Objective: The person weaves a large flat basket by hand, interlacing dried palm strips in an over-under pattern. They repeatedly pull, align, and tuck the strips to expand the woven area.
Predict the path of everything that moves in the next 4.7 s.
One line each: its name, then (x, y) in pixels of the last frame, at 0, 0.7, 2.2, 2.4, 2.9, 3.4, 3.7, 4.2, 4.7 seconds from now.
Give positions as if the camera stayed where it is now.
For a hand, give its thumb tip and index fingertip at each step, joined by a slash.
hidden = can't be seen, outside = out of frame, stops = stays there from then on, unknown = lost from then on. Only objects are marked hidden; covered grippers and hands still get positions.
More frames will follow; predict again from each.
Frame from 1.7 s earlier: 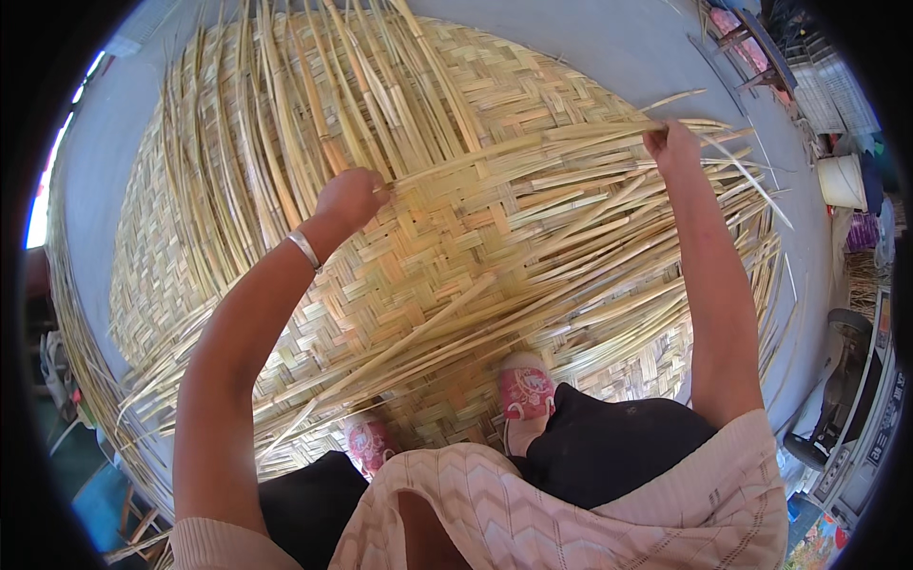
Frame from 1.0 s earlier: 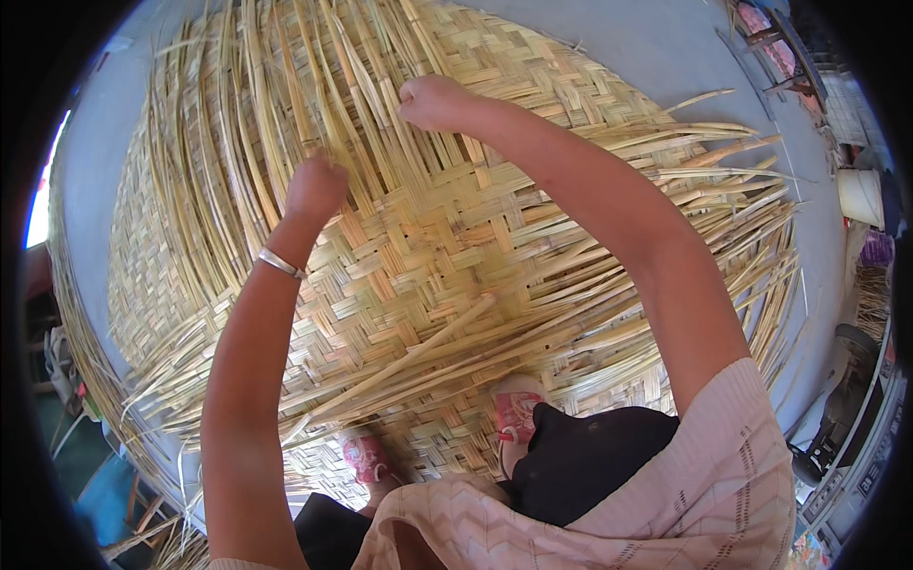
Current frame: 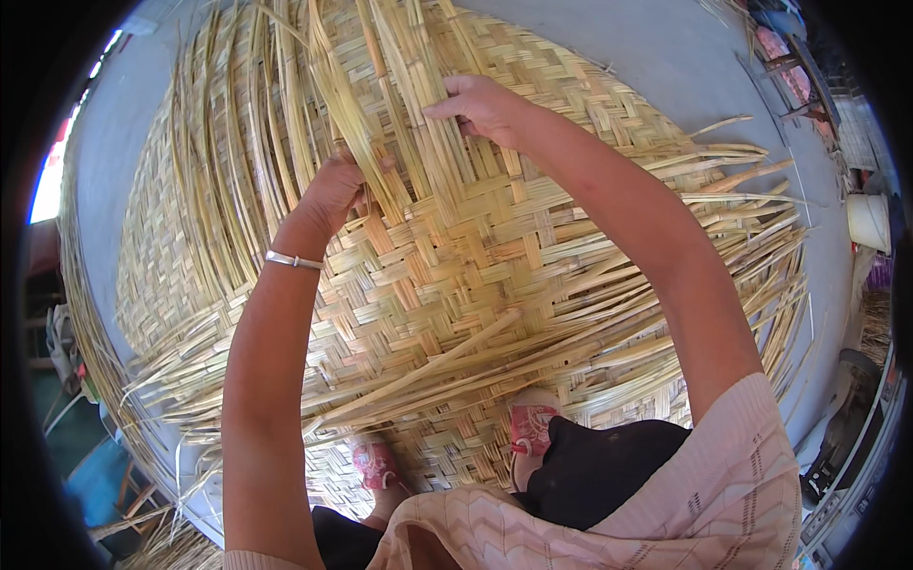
thin flexible palm strip: (307, 46) (296, 64) (402, 112) (320, 48) (322, 20) (347, 28) (334, 25) (335, 16) (530, 105)
left hand: (389, 158)/(390, 156) (366, 156)/(376, 162) (409, 173)/(412, 175) (405, 172)/(408, 175) (314, 58)/(301, 59) outside (262, 1)/(268, 10) (338, 80)/(340, 87) (372, 174)/(377, 183)
right hand: (423, 112)/(420, 104) (438, 48)/(410, 72) (405, 16)/(376, 75) (366, 63)/(400, 110) (394, 78)/(426, 116) (385, 104)/(419, 125) (392, 106)/(427, 126) (423, 90)/(431, 101) (545, 74)/(537, 65)

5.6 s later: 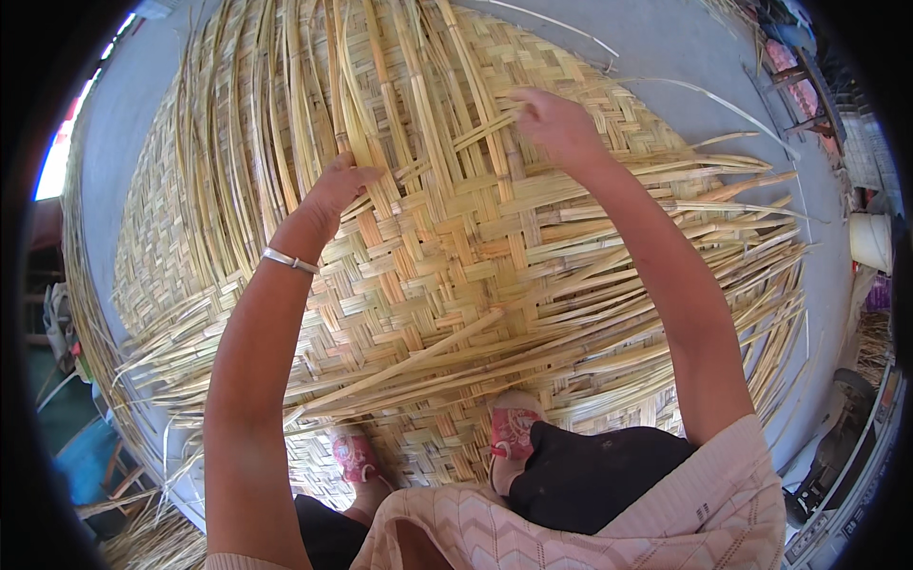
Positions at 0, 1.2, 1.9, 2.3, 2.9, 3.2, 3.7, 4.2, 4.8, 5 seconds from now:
thin flexible palm strip: (528, 111) (548, 150) (601, 158) stops
left hand: (384, 167)/(369, 173) (430, 212)/(417, 184) (433, 205)/(403, 183) (434, 209)/(402, 182) (444, 195)/(404, 177) (444, 197)/(408, 175) (442, 171)/(419, 157) (438, 165)/(431, 162) (437, 170)/(426, 169) (441, 182)/(430, 179)
right hand: (519, 111)/(514, 101) (487, 169)/(487, 168) (438, 145)/(450, 137) (439, 135)/(445, 130) (434, 128)/(444, 122) (422, 127)/(431, 126) (425, 127)/(436, 128) (433, 118)/(439, 90) (425, 138)/(433, 129) (430, 137)/(435, 129)

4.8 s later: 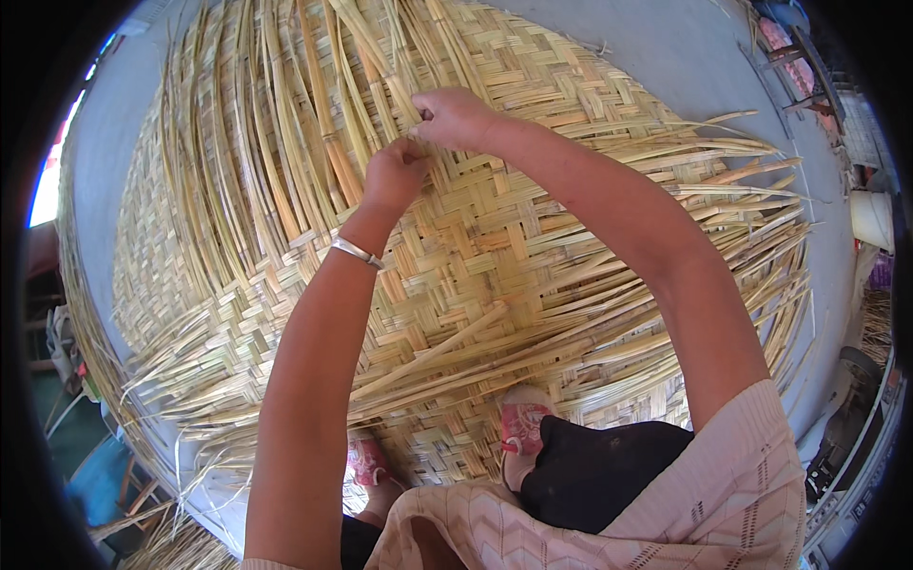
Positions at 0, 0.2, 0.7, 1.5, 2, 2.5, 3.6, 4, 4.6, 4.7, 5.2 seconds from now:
thin flexible palm strip: (602, 143) (602, 143) (602, 143) (579, 141) (590, 122) (596, 129) (633, 142) (633, 142) hidden hidden hidden
left hand: (430, 163)/(419, 162) (435, 175)/(423, 173) (433, 163)/(424, 170) (443, 179)/(461, 160) (485, 174)/(469, 165) (482, 176)/(465, 156) (482, 145)/(468, 148) (480, 150)/(469, 146) (485, 152)/(480, 147) (475, 146)/(474, 137) (471, 191)/(461, 164)
right hand: (416, 132)/(423, 121) (421, 130)/(425, 121) (418, 132)/(415, 117) (553, 135)/(544, 145) (588, 115)/(578, 120) (593, 120)/(585, 125) (484, 120)/(486, 125) (482, 126)/(482, 121) (532, 134)/(526, 139) (536, 138)/(528, 142) (523, 147)/(525, 144)

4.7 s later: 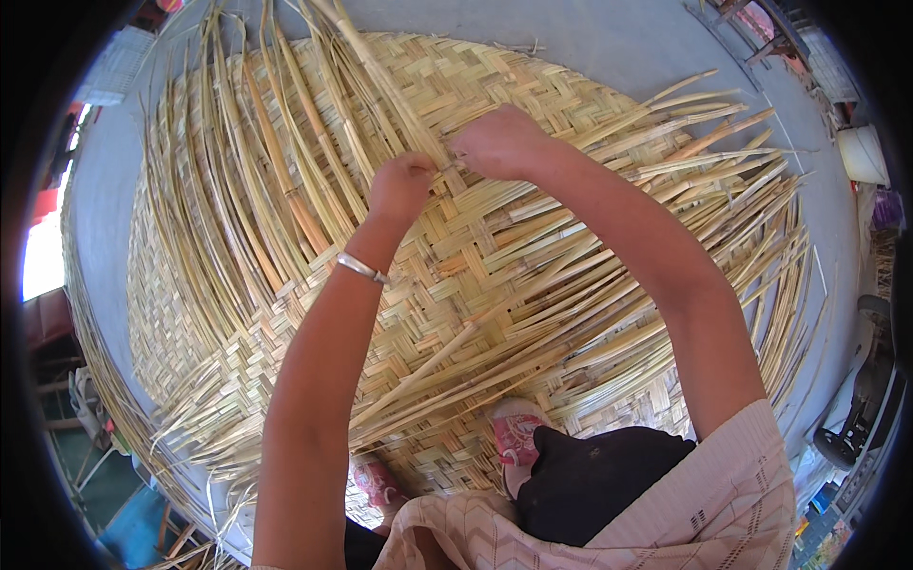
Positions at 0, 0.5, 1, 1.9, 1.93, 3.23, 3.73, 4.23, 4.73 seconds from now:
bundle of loose palm strips: (471, 385) (471, 385) (471, 385) (471, 385) (471, 385) (471, 385) (406, 410) (296, 330) (421, 301)
left hand: (425, 175)/(424, 167) (429, 219)/(415, 195) (433, 230)/(427, 203) (449, 202)/(426, 195) (449, 203)/(426, 197) (315, 442)/(300, 397) (315, 451)/(302, 426) (209, 409)/(198, 392) (278, 387)/(273, 368)
right hand: (477, 156)/(473, 161) (469, 167)/(473, 162) (480, 167)/(478, 166) (466, 178)/(453, 167) (465, 177)/(451, 166) (472, 316)/(466, 285) (526, 380)/(494, 342) (484, 264)/(465, 255) (508, 282)/(500, 275)

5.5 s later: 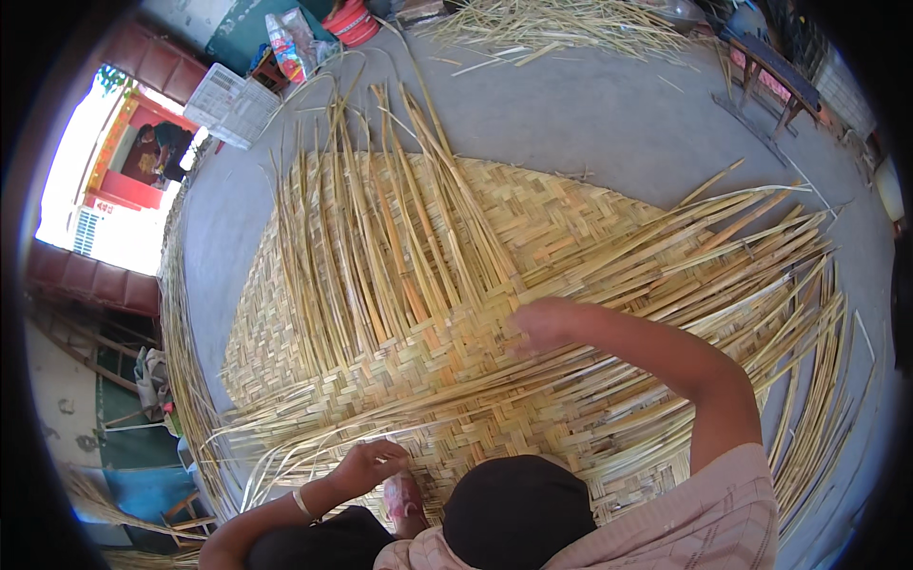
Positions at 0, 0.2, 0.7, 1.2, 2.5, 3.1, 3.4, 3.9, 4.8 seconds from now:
long curved palm strip: hidden hidden hidden (462, 211) (472, 210) (473, 202) (464, 192) (386, 114) outside
left hand: (407, 461)/(404, 451) (424, 430)/(425, 425) (443, 345)/(444, 344) (452, 222)/(450, 214) (456, 173)/(454, 172) (458, 161)/(453, 163) (449, 142)/(449, 147) (344, 58)/(357, 56) (492, 86)/(492, 87)
right hand: (518, 353)/(520, 330) (503, 303)/(508, 288) (521, 291)/(511, 281) (515, 286)/(507, 265) (514, 297)/(509, 268) (514, 301)/(509, 271) (514, 301)/(508, 271) (514, 297)/(509, 270) outside

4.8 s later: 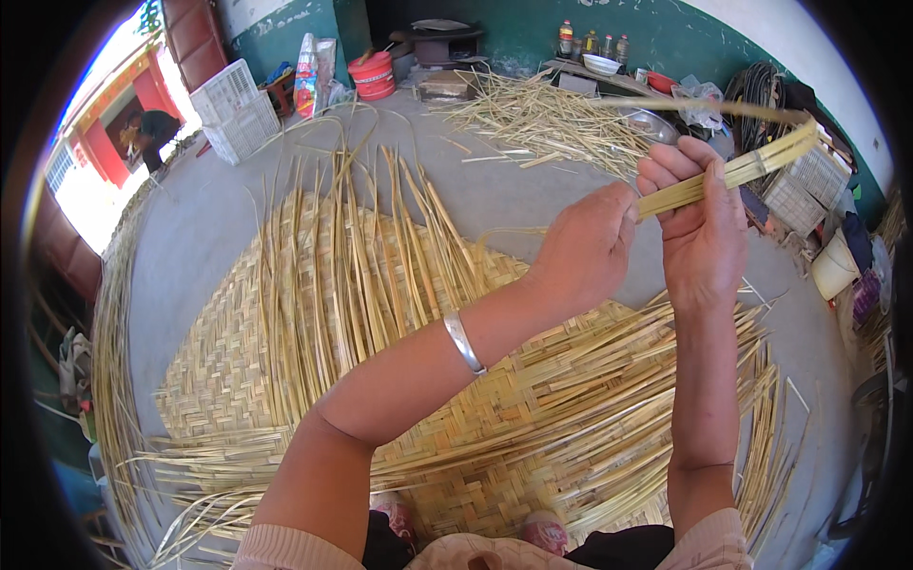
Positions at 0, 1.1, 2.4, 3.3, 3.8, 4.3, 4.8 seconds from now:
long curved palm strip: (742, 168) (614, 230) (602, 237) (603, 233) (614, 229) (642, 215) (720, 189)
long pale palm strip: hidden (430, 282) (445, 278) (437, 255) (414, 174) (501, 77) (623, 220)
left hand: (629, 216)/(625, 215) (413, 246)/(413, 245) (435, 237)/(433, 239) (428, 212)/(429, 215) (397, 126)/(403, 128) (469, 121)/(475, 132) (565, 243)/(558, 250)
right hand: (725, 162)/(680, 134) (544, 315)/(551, 317) (536, 348)/(543, 327) (535, 351)/(544, 330) (532, 352)/(543, 330) (542, 304)/(544, 300) (652, 194)/(628, 184)

